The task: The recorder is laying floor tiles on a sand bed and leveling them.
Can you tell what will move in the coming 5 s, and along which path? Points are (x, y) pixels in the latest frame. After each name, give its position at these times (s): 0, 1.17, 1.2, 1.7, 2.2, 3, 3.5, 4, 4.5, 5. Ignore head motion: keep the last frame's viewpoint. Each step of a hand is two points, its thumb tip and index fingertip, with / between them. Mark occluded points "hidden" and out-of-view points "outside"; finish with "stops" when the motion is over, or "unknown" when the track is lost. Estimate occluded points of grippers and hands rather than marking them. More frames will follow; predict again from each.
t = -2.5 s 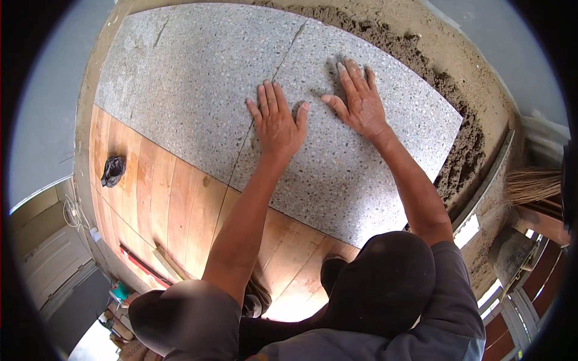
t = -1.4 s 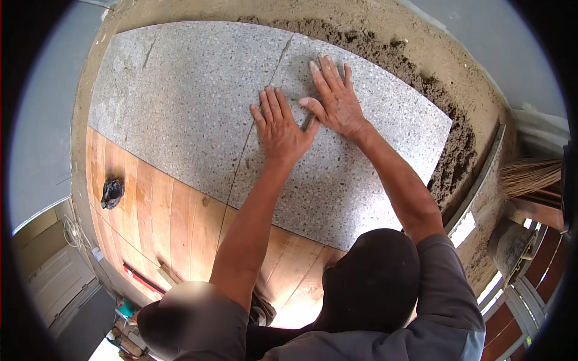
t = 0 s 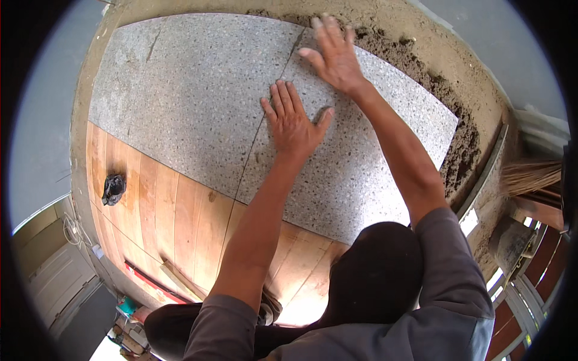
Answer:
left hand: (330, 113)/(287, 84) (367, 139)/(344, 103) (367, 139)/(344, 103) (297, 173)/(256, 166) (280, 194)/(240, 194) (352, 185)/(322, 163) unknown
right hand: (304, 54)/(321, 19) (400, 87)/(426, 61) (399, 89)/(425, 63) (396, 93)/(416, 66) (395, 95)/(411, 67) (327, 141)/(340, 96) (365, 119)/(388, 83) (358, 117)/(379, 86) (360, 116)/(379, 86) (381, 108)/(403, 83)

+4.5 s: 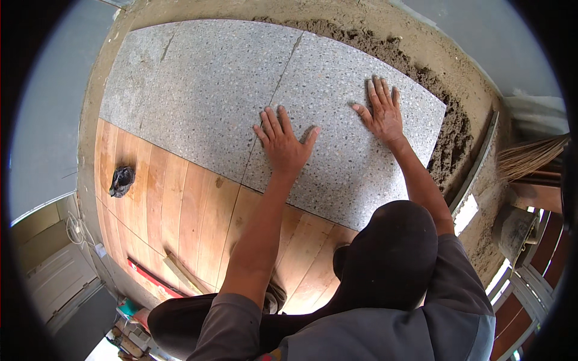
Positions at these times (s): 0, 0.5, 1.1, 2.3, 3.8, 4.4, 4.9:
left hand: (316, 131)/(279, 109) (316, 131)/(279, 109) (321, 133)/(287, 114) (210, 149)/(198, 122) (275, 211)/(265, 188) (275, 211)/(268, 189) (266, 208)/(259, 188)
right hand: (354, 106)/(371, 80) (373, 98)/(392, 76) (402, 71)/(403, 66) (447, 140)/(448, 132) (354, 34)/(357, 32) (359, 31)/(363, 30) (390, 57)/(393, 60)

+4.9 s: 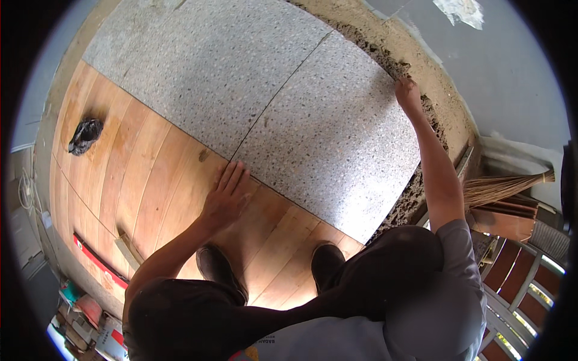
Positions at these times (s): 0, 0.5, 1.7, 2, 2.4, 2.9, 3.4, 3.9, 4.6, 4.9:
left hand: (248, 195)/(246, 171) (246, 193)/(246, 170) (232, 180)/(233, 160) (257, 197)/(267, 180) (273, 211)/(286, 194) (271, 213)/(281, 195) (251, 191)/(246, 166) (243, 181)/(229, 157) (178, 241)/(159, 235) (177, 288)/(161, 293)
right hand: (396, 78)/(397, 81) (391, 83)/(393, 85) (428, 125)/(428, 126) (388, 174)/(394, 163) (356, 179)/(367, 160) (358, 168)/(370, 150) (354, 171)/(366, 152) (364, 168)/(374, 153) (383, 142)/(381, 129) (376, 114)/(367, 95)

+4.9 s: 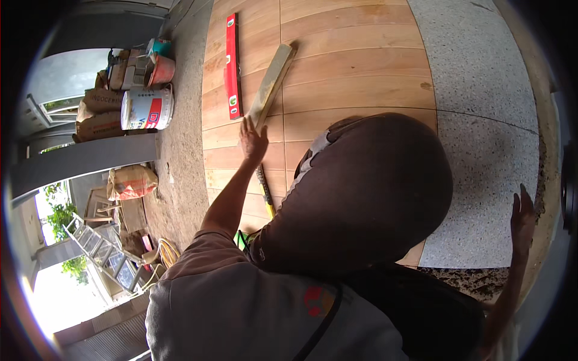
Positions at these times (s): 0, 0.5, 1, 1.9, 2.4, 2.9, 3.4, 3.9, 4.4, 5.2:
yellow-handled hammer: (266, 193) (266, 193) hidden hidden hidden (535, 189) (495, 152) (491, 150) (516, 168) (537, 194)
left hand: (266, 126)/(250, 114) (259, 143)/(241, 140) (253, 185)/(246, 190) unknown
right hand: (518, 200)/(523, 187) (519, 173)/(520, 158) (493, 180)/(497, 164) (562, 217)/(565, 191) unknown

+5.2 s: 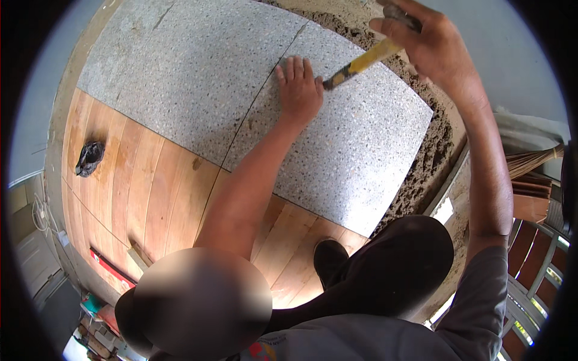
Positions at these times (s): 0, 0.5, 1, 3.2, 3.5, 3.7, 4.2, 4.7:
yellow-handled hammer: (370, 57) (358, 18) (359, 16) hidden hidden (422, 107) (439, 124) (445, 122)
left hand: (320, 82)/(303, 60) (330, 85)/(295, 56) (332, 88)/(295, 55) (362, 234)/(376, 199) (363, 235)/(376, 199) (371, 211)/(375, 175) (372, 155)/(361, 117) unknown
right hand: (376, 26)/(380, 3) outside outside unknown

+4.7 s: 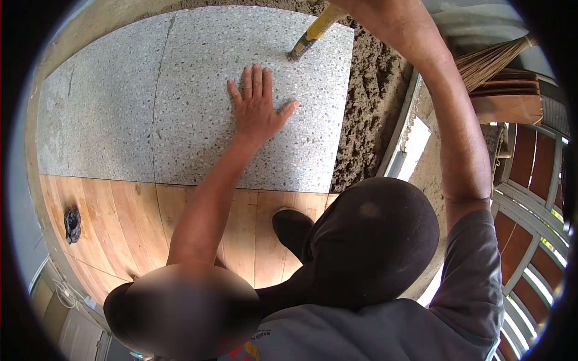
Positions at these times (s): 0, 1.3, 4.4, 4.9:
yellow-handled hammer: (321, 25) (358, 12) (318, 94) (323, 132)
right hand: outside outside (372, 25)/outside (362, 87)/(360, 38)

